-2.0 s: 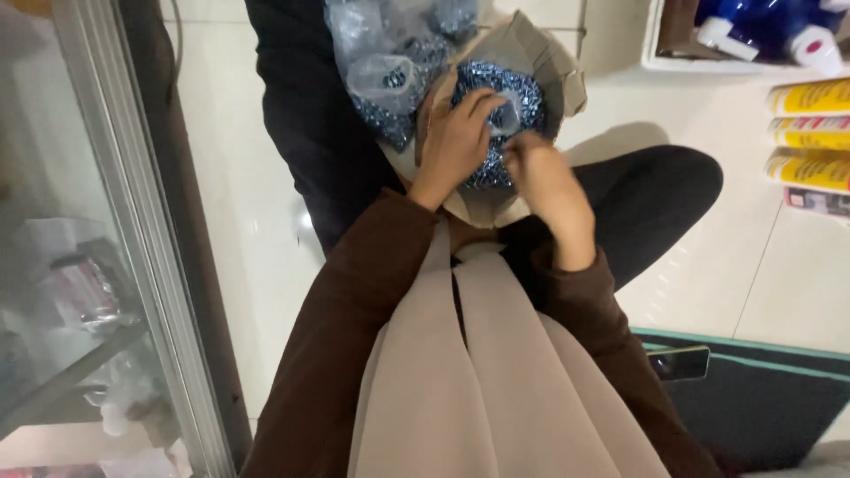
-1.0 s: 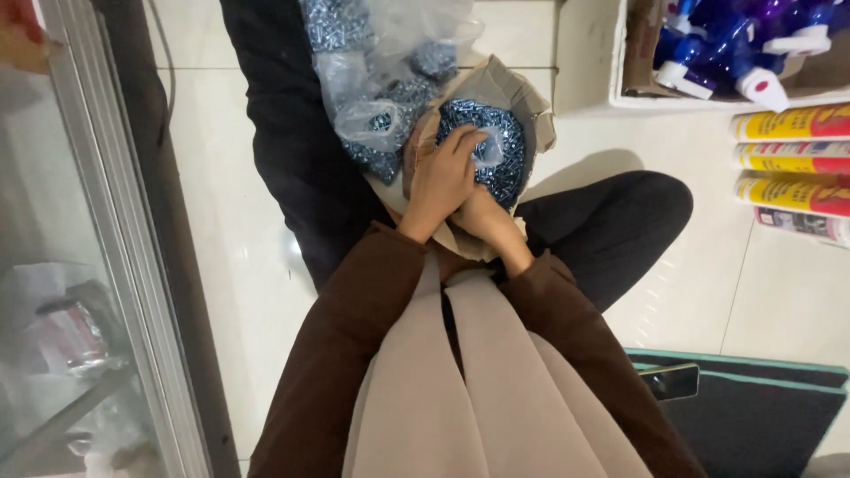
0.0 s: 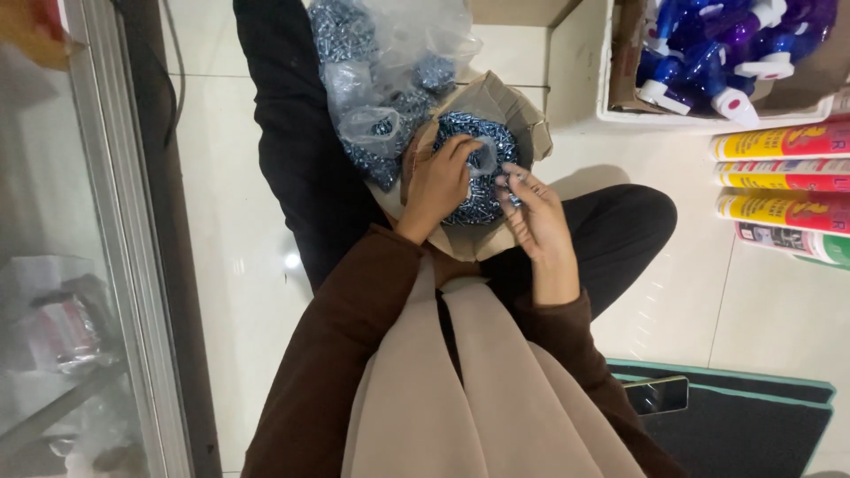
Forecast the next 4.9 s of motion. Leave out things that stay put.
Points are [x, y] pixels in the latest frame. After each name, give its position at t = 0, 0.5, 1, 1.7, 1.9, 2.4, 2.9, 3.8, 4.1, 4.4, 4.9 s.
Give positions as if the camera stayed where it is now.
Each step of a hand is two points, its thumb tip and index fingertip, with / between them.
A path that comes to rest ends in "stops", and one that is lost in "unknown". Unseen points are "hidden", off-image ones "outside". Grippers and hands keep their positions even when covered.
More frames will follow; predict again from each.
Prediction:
handful of bluish metal screws: [509, 190] [512, 171] [517, 173] [515, 182] [509, 165] [506, 166] [498, 158] [494, 164] [493, 173] [502, 159] [502, 165]
right hand: [513, 180]/[505, 167] [500, 167]/[494, 149] [499, 163]/[494, 157] [517, 161]/[505, 150] [512, 152]/[501, 133] [511, 147]/[503, 139] [476, 157]/[475, 130] [474, 158]/[479, 133] [492, 160]/[487, 144] [485, 147]/[484, 129] [503, 159]/[501, 139]

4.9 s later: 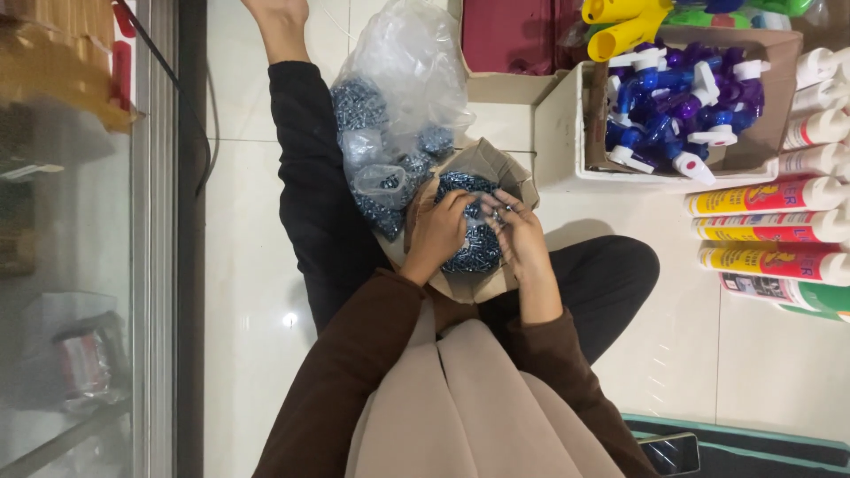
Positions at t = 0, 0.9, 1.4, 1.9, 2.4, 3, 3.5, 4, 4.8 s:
left hand: [460, 216]/[476, 200] [459, 215]/[475, 200] [457, 214]/[477, 197] [459, 217]/[476, 202] [459, 215]/[477, 198] [459, 215]/[477, 199] [457, 213]/[476, 198] [463, 212]/[479, 200] [481, 219]/[480, 209]
right hand: [499, 210]/[496, 192] [496, 200]/[490, 190] [501, 194]/[485, 192] [490, 210]/[482, 189] [493, 195]/[493, 187] [493, 201]/[495, 192] [501, 206]/[491, 188] [485, 246]/[483, 230] [481, 236]/[501, 221]

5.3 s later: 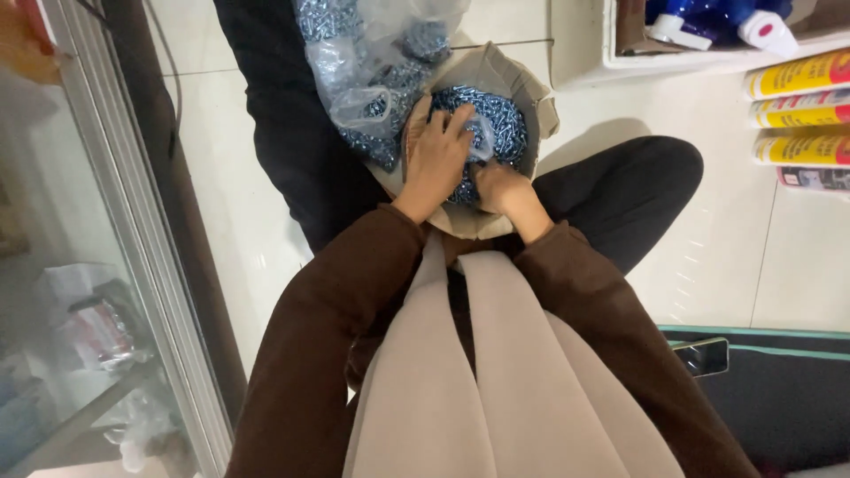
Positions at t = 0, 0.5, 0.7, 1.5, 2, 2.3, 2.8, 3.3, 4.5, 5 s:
handful of bluish metal screws: hidden [474, 183] [483, 181] [495, 152] [506, 156] [504, 154] [501, 154] [493, 150] [509, 137] [511, 143]
left hand: [461, 142]/[464, 140] [470, 148]/[456, 154] [467, 147]/[459, 153] [469, 156]/[461, 153] stops
right hand: [477, 201]/[481, 182] [464, 198]/[459, 182] [479, 182]/[467, 168] [488, 137]/[481, 130] [501, 132]/[486, 132] [505, 130]/[487, 127] [495, 125]/[478, 123] [485, 127]/[468, 119] [508, 131]/[505, 121] [513, 139]/[506, 121]

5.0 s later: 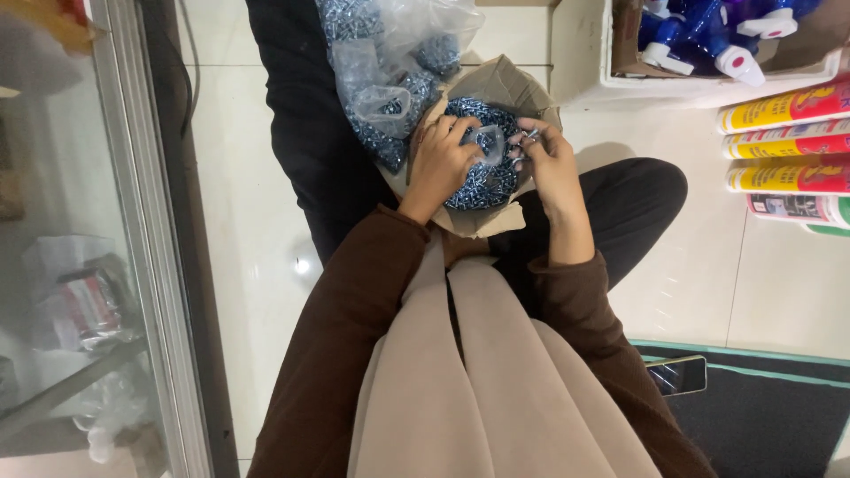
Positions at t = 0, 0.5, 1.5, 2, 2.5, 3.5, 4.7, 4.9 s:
right hand: [526, 140]/[519, 124] [514, 141]/[503, 132] [526, 152]/[518, 133] [518, 133]/[506, 127] [506, 135]/[511, 126] [527, 147]/[519, 119] [517, 123]/[511, 104] [521, 125]/[519, 101]

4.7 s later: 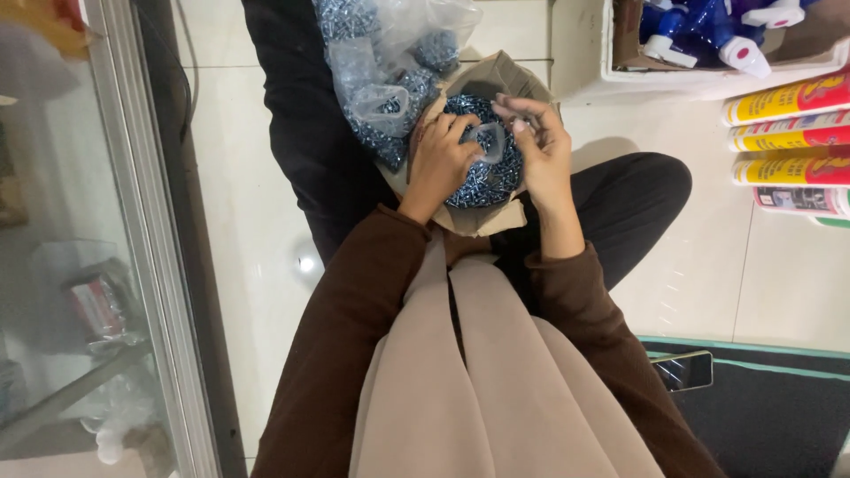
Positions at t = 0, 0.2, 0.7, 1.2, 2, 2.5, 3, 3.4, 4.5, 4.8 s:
handful of bluish metal screws: hidden hidden hidden hidden hidden [512, 176] [522, 146] [524, 150] [515, 138] [525, 143]
right hand: [516, 119]/[510, 100] [520, 121]/[518, 97] [506, 170]/[500, 161] [466, 194]/[470, 183] [459, 211]/[462, 198] [512, 160]/[501, 156] [496, 140]/[498, 129] [516, 143]/[507, 139] [507, 124]/[495, 128] [525, 136]/[516, 119]

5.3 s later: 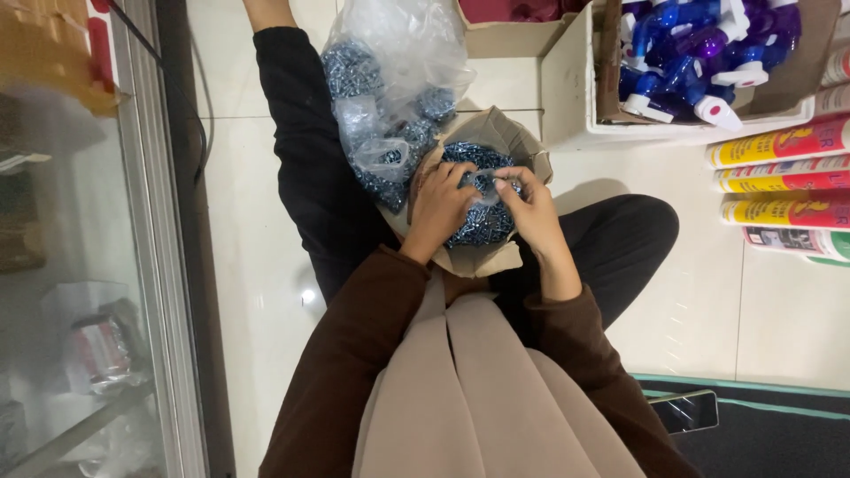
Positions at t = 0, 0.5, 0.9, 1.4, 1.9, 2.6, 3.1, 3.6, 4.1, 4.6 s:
handful of bluish metal screws: [515, 189] [525, 190] [522, 192] [513, 195] [522, 206] [524, 195] [516, 185] [515, 183] [518, 189] [507, 178]
right hand: [498, 181]/[496, 171] [520, 187]/[517, 169] [522, 184]/[516, 166] [509, 185]/[501, 172] [526, 180]/[509, 191] [519, 204]/[517, 177] [502, 178]/[492, 162] [515, 174]/[504, 161] [514, 194]/[511, 166] [504, 179]/[495, 156]

